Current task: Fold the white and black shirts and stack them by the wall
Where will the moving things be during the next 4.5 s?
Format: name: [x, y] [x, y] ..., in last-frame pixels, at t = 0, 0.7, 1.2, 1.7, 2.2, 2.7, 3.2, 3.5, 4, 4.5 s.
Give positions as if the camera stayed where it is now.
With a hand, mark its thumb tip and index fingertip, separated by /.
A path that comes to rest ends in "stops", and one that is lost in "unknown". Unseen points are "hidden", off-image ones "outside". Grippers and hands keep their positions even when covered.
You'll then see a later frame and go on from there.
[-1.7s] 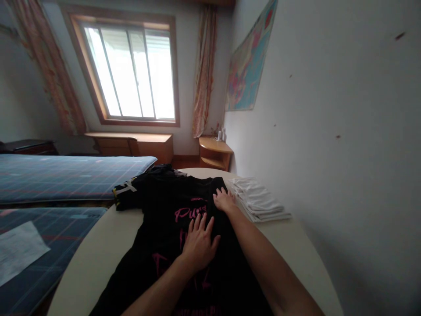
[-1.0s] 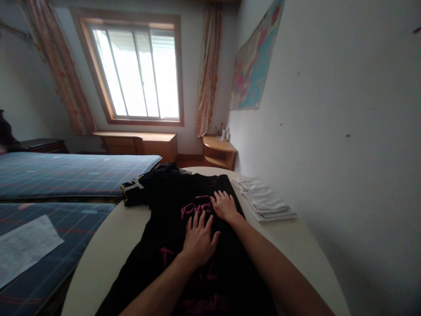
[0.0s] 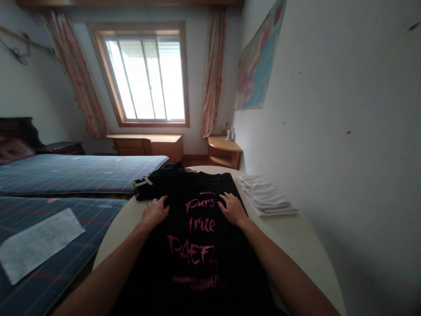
black T-shirt with pink lettering: [199, 237] [196, 239] [203, 237] [204, 240] [204, 256] [205, 256] [207, 260] [208, 257] [208, 250] [207, 248]
left hand: [168, 205]/[166, 197] [166, 198]/[168, 183] [168, 205]/[166, 187] [192, 239]/[191, 236] [199, 298]/[199, 298] [184, 236]/[185, 231] [185, 220]/[182, 223] [186, 218]/[187, 212] [185, 214]/[186, 209] [182, 209]/[182, 210]
right hand: [219, 202]/[221, 195] [244, 230]/[252, 235] [248, 227]/[260, 226] [234, 289]/[222, 276] [246, 292]/[242, 297] outside outside [234, 292]/[229, 286] [234, 236]/[236, 220] [223, 207]/[227, 197]

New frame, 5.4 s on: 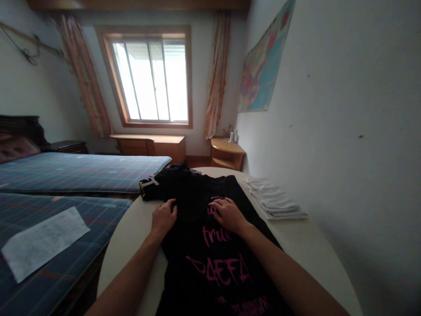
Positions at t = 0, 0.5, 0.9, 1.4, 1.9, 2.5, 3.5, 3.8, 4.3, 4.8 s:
black T-shirt with pink lettering: [216, 250] [216, 249] [216, 249] [216, 246] [216, 245] [218, 245] [227, 242] [226, 242] [229, 242] [229, 244]
left hand: [174, 207]/[174, 201] [178, 209]/[180, 201] [176, 209]/[180, 201] [179, 210]/[188, 205] [184, 215]/[196, 211] [191, 212]/[194, 203] [221, 234]/[224, 216] [216, 233]/[224, 221] [221, 238]/[229, 231] [225, 245]/[228, 230]
right hand: [213, 213]/[208, 205] [202, 213]/[198, 211] [194, 210]/[195, 210] [186, 187]/[187, 182] [185, 185]/[197, 181] [202, 177]/[200, 168] [210, 182]/[213, 178] [204, 175]/[203, 179] [217, 187]/[216, 179] [209, 195]/[210, 189]

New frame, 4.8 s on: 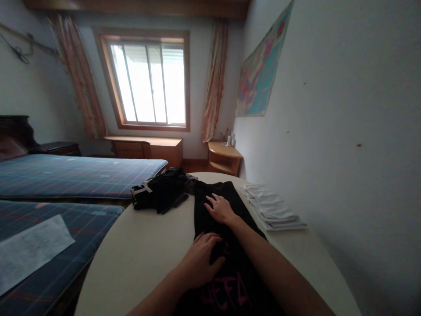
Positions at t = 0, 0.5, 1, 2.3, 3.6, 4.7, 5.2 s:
black T-shirt with pink lettering: [226, 259] [227, 259] [221, 236] [228, 259] [228, 262] stops
left hand: [222, 262]/[225, 244] [220, 257]/[222, 238] [201, 235]/[201, 221] [194, 231]/[190, 238] [212, 264]/[224, 255] [198, 238]/[202, 233] [199, 239]/[204, 233]
right hand: [205, 204]/[207, 197] [208, 216]/[209, 206] [210, 196]/[212, 191] outside [234, 292]/[228, 270] outside outside

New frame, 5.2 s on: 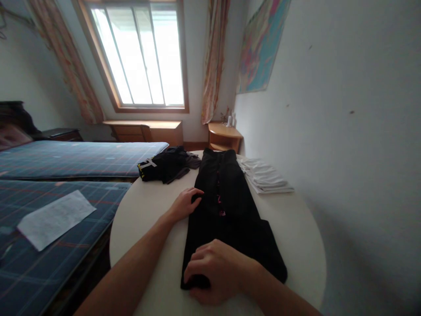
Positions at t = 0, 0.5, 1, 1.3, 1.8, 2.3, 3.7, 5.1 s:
left hand: [200, 198]/[204, 195] [213, 213]/[221, 215] [222, 229]/[234, 220] [259, 293]/[264, 250] [276, 280]/[281, 270] [286, 287]/[282, 285] [226, 223]/[232, 216] [200, 192]/[200, 190]
right hand: [192, 297]/[187, 285] [234, 220]/[237, 213] [239, 220]/[233, 229] [245, 199]/[245, 207] [258, 191]/[254, 197] [254, 197]/[256, 200] [251, 204]/[248, 199] [209, 290]/[212, 279]

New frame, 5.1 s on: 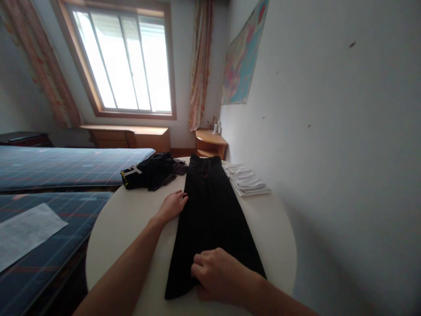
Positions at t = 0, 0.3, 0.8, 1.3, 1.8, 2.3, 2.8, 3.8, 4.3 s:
black T-shirt with pink lettering: [210, 218] [204, 226] [206, 222] [205, 221] stops
right hand: [194, 292]/[197, 280] outside [223, 186]/[227, 188] [225, 185]/[225, 182] [202, 185]/[203, 184] [197, 179]/[198, 182] [199, 182]/[204, 178] [195, 208]/[196, 195] [190, 263]/[183, 244]

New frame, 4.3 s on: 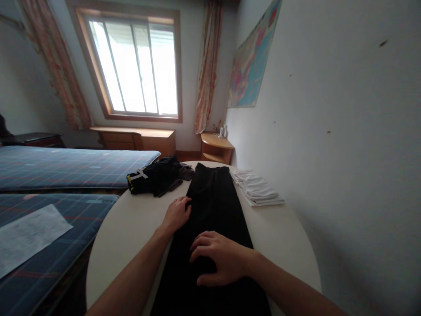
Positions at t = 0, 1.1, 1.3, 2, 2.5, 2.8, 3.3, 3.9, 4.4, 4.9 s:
black T-shirt with pink lettering: [212, 233] [213, 237] [213, 233] [212, 221] [212, 222] [213, 223] stops
left hand: [189, 206]/[191, 201] [191, 203]/[191, 198] [192, 189]/[192, 188] [207, 180]/[213, 179] [202, 171]/[204, 170] [200, 168]/[200, 163] [194, 174]/[193, 168] [209, 179]/[210, 177] [214, 179]/[216, 174] [215, 179]/[217, 173]
right hand: [200, 288]/[190, 263] [209, 228]/[203, 216] [209, 214]/[206, 204] [209, 216]/[203, 205] [210, 214]/[204, 203] [211, 211]/[207, 200] [210, 212]/[207, 201] [212, 207]/[211, 198] [214, 207]/[211, 199] [216, 207]/[217, 197]

